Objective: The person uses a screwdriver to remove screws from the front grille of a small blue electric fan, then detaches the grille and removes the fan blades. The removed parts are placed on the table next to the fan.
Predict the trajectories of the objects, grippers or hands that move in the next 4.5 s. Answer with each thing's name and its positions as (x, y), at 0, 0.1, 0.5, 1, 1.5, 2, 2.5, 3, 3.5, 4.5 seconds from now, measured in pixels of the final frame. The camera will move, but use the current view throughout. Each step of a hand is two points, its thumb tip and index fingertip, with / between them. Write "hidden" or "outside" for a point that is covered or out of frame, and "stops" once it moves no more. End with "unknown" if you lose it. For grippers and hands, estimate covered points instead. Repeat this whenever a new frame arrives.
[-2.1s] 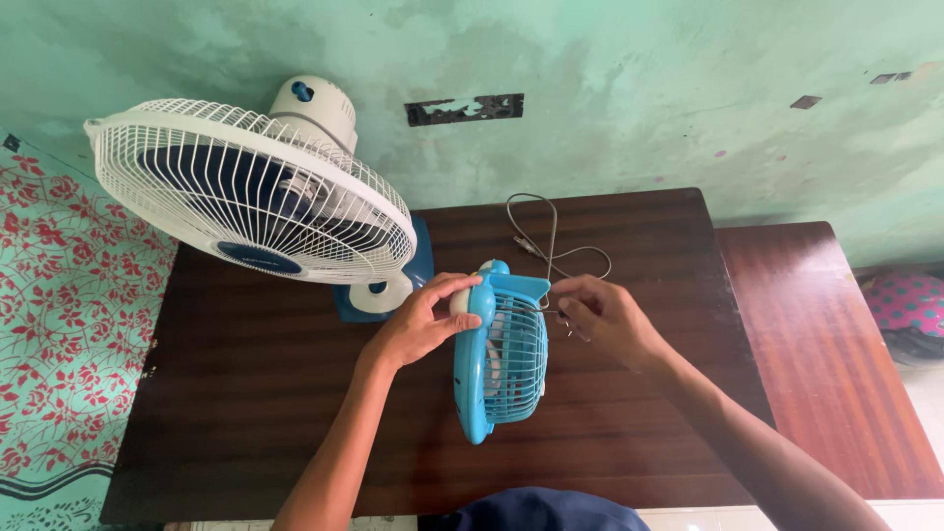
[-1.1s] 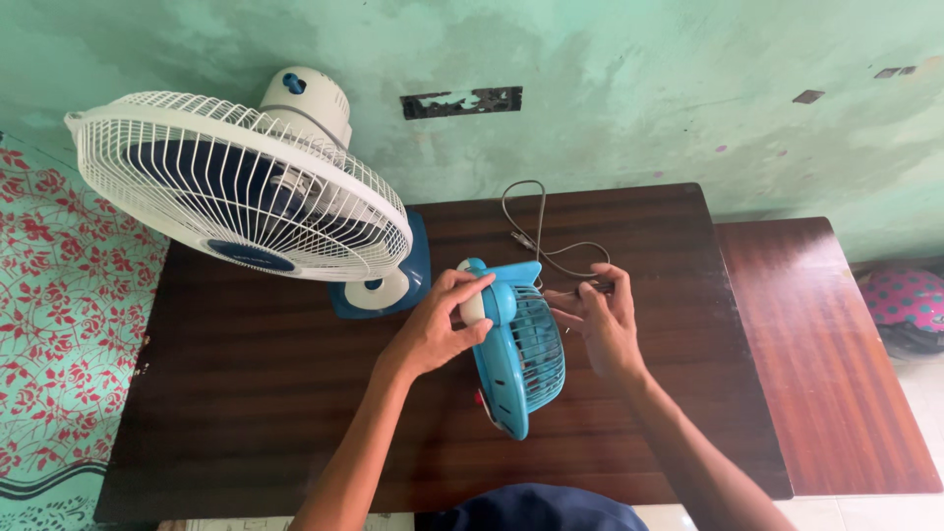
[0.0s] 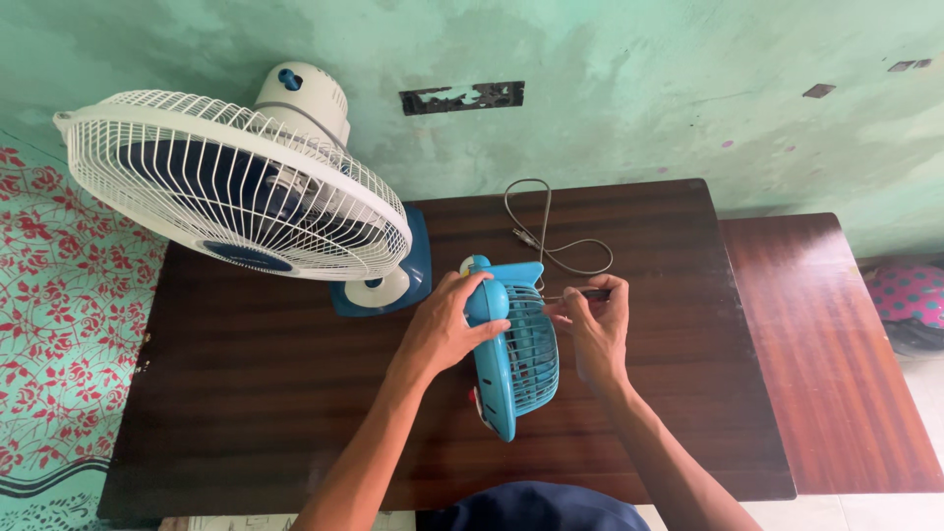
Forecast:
small blue electric fan: (510, 348) (509, 347) (513, 350) (494, 374) (482, 365) (495, 365) (492, 368) (485, 365) (475, 368) (502, 349)
dark-handled screwdriver: (578, 295) (579, 294) (606, 305) (566, 330) (572, 324) (600, 328) (630, 310) (619, 302) (624, 297) (585, 289)
round white plastic cap: hidden hidden hidden hidden hidden hidden (606, 304) (591, 305) (587, 314) (587, 314)
left hand: (508, 325)/(486, 271) (503, 326)/(480, 273) (507, 329)/(488, 272) (555, 340)/(555, 301) (556, 327)/(558, 297) (583, 310)/(569, 272) (620, 281)/(612, 253) (553, 340)/(540, 292) (545, 333)/(527, 297) (483, 338)/(471, 281)
right hand: (571, 289)/(588, 280) (572, 288)/(589, 279) (597, 281)/(597, 244) (565, 311)/(551, 303) (575, 304)/(564, 305) (599, 306)/(585, 305) (609, 294)/(600, 295) (610, 298)/(617, 304) (636, 270)/(620, 291) (610, 275)/(597, 284)

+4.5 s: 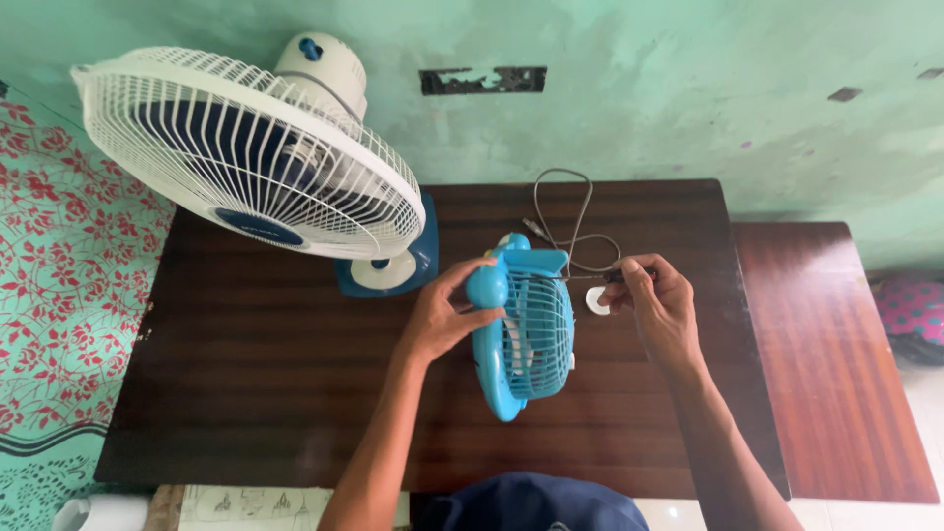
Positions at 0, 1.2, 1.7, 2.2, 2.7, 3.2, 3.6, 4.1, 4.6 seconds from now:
small blue electric fan: (521, 327) (507, 329) (511, 331) (525, 329) (532, 330) (534, 331) (532, 324) (499, 321) (478, 314)
dark-handled screwdriver: (605, 276) (564, 283) (566, 276) (592, 277) (596, 275) (601, 277) (594, 274) (575, 283) (565, 303)
left hand: (502, 317)/(493, 261) (482, 313)/(482, 257) (492, 309)/(488, 250) (512, 307)/(510, 242) (524, 305)/(512, 251) (526, 307)/(515, 252) (525, 307)/(504, 242) (513, 290)/(503, 240) (517, 306)/(517, 256)
right hand: (631, 263)/(617, 272) (575, 266)/(557, 280) (584, 269)/(570, 266) (613, 263)/(602, 259) (612, 272)/(615, 247) (626, 261)/(618, 256) (615, 267)/(612, 253) (593, 275)/(583, 276) (575, 288)/(569, 300)

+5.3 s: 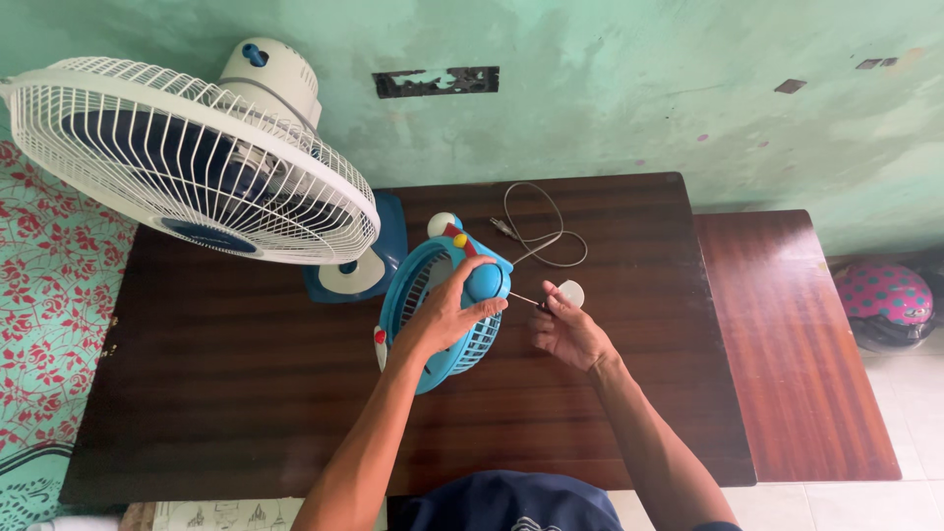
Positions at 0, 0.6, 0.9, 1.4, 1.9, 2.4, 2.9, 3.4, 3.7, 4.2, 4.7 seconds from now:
small blue electric fan: (443, 307) (442, 304) (427, 304) (428, 307) (400, 318) (405, 297) (396, 310) (401, 318) (402, 316) (457, 296) (473, 310)
dark-handled screwdriver: (537, 304) (548, 307) (583, 282) (588, 296) (539, 280) (484, 261) (537, 303) (540, 295) (528, 292) (572, 269) (489, 264)
left hand: (507, 306)/(493, 263) (507, 310)/(486, 266) (521, 315)/(505, 266) (507, 285)/(475, 243) (461, 269)/(417, 243) (459, 245)/(415, 228) (473, 257)/(431, 231) (480, 268)/(441, 241) (483, 268)/(446, 239) (500, 273)/(476, 235) (461, 275)/(463, 244)
right hand: (554, 300)/(550, 291) (566, 304)/(553, 301) (584, 304)/(575, 289) (577, 307)/(566, 300) (521, 289)/(503, 276) (479, 267)/(487, 262) (537, 288)/(537, 291) (537, 309)/(538, 295) (535, 301)/(532, 302) (561, 278)/(558, 268) (472, 317)/(471, 249)

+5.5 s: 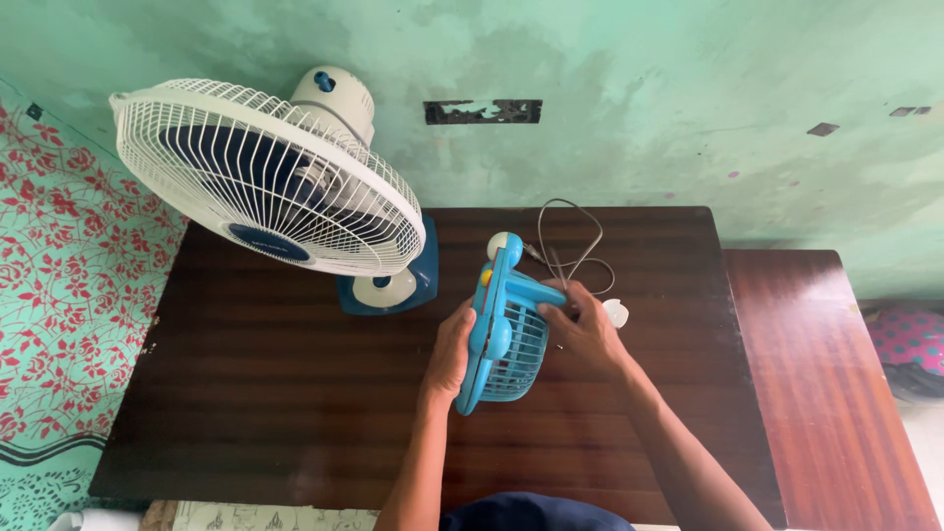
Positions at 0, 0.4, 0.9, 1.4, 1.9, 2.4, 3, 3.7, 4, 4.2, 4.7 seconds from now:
small blue electric fan: (503, 324) (504, 310) (481, 329) (487, 312) (489, 327) (492, 327) (497, 324) (503, 316) stops
dark-handled screwdriver: (563, 292) (563, 302) (530, 333) (559, 303) (544, 318) (541, 310) (541, 300) (550, 290) (550, 291) (558, 304) (561, 287)
left hand: (470, 307)/(494, 289) (458, 297)/(484, 294) (490, 259)/(473, 233) (462, 269)/(457, 249) (458, 272)/(465, 264) (472, 274)/(478, 265) (487, 266)/(490, 255) (507, 256)/(505, 245) (509, 257)/(508, 249) (507, 256)/(509, 248) (498, 249)/(503, 243)
right hand: (543, 308)/(545, 286) (533, 315)/(534, 293) (512, 350)/(508, 328) (561, 311)/(543, 289) (534, 322)/(523, 307) (533, 317)/(524, 304) (538, 303)/(524, 297) (557, 299)/(545, 282) (554, 298)/(543, 282) (555, 288)/(535, 302) (551, 293)/(541, 276)

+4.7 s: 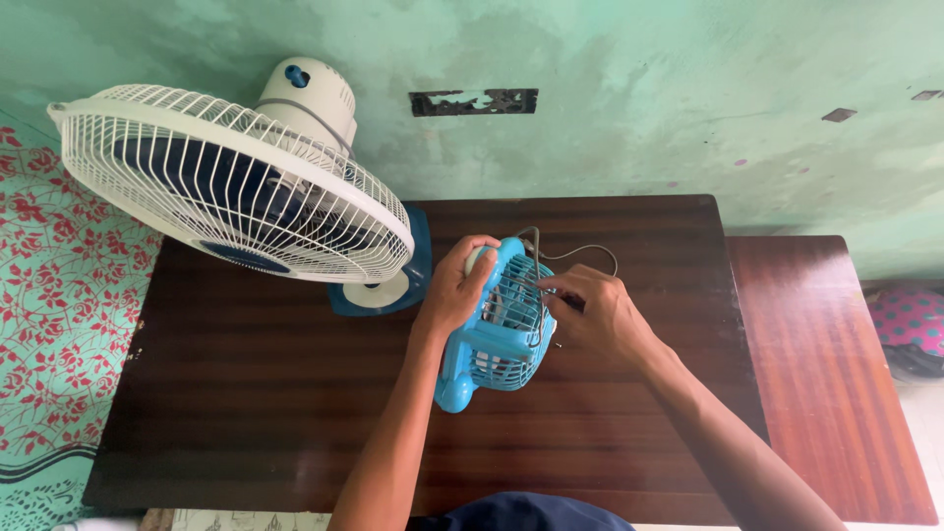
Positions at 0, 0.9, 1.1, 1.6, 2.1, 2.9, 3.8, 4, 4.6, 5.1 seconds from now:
dark-handled screwdriver: (558, 294) (559, 285) (555, 289) (544, 292) (552, 307) (538, 270) (542, 285) (547, 305) (553, 290) (546, 296)
left hand: (492, 253)/(496, 245) (492, 250)/(501, 248) (494, 249)/(503, 246) (494, 248)/(501, 248) (494, 252)/(503, 249) (463, 253)/(468, 249) (478, 252)/(483, 247) (487, 257)/(493, 251) (468, 262)/(489, 255) (475, 260)/(497, 258)
right hand: (547, 300)/(537, 282) (552, 293)/(536, 276) (551, 295)/(533, 291) (555, 309)/(531, 280) (551, 293)/(533, 310) (544, 258)/(542, 255) (546, 283)/(538, 292) (545, 295)/(535, 314) (550, 286)/(542, 298) (556, 303)/(541, 284)

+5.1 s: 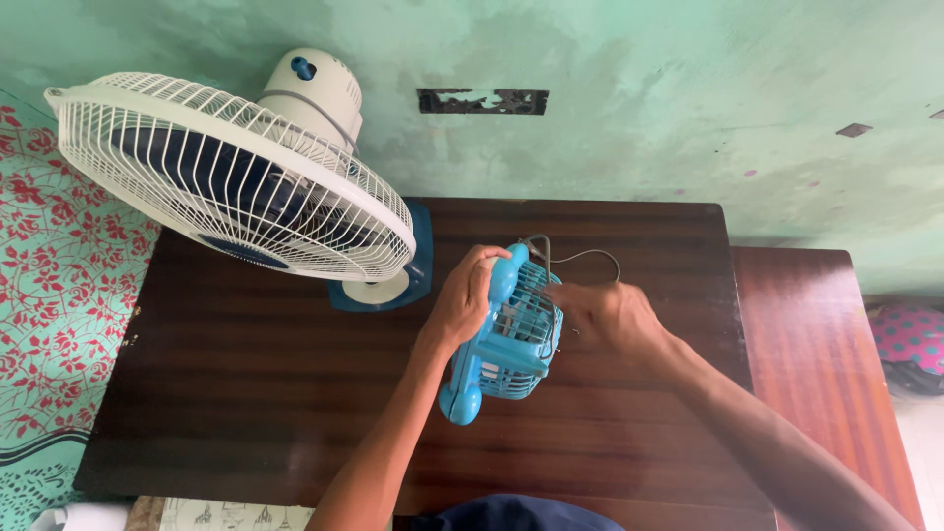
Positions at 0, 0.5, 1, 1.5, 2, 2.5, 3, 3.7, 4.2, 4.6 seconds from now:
dark-handled screwdriver: (553, 296) (568, 308) (559, 305) (566, 305) (573, 299) (580, 299) (582, 301) (577, 305) stops
left hand: (484, 258)/(505, 256) (480, 258)/(504, 262) (475, 258)/(497, 261) (479, 256)/(500, 258) (467, 257)/(489, 255) (470, 257)/(495, 258) (475, 253)/(495, 254) (504, 270)/(498, 259) stops
right hand: (563, 304)/(549, 285) (566, 302)/(553, 315) (569, 303)/(558, 310) (561, 307)/(550, 296) (591, 280)/(574, 283) (598, 286)/(579, 282) (599, 296)/(601, 278) (594, 289)/(594, 281) (588, 302)/(595, 277) (587, 304)/(592, 280)

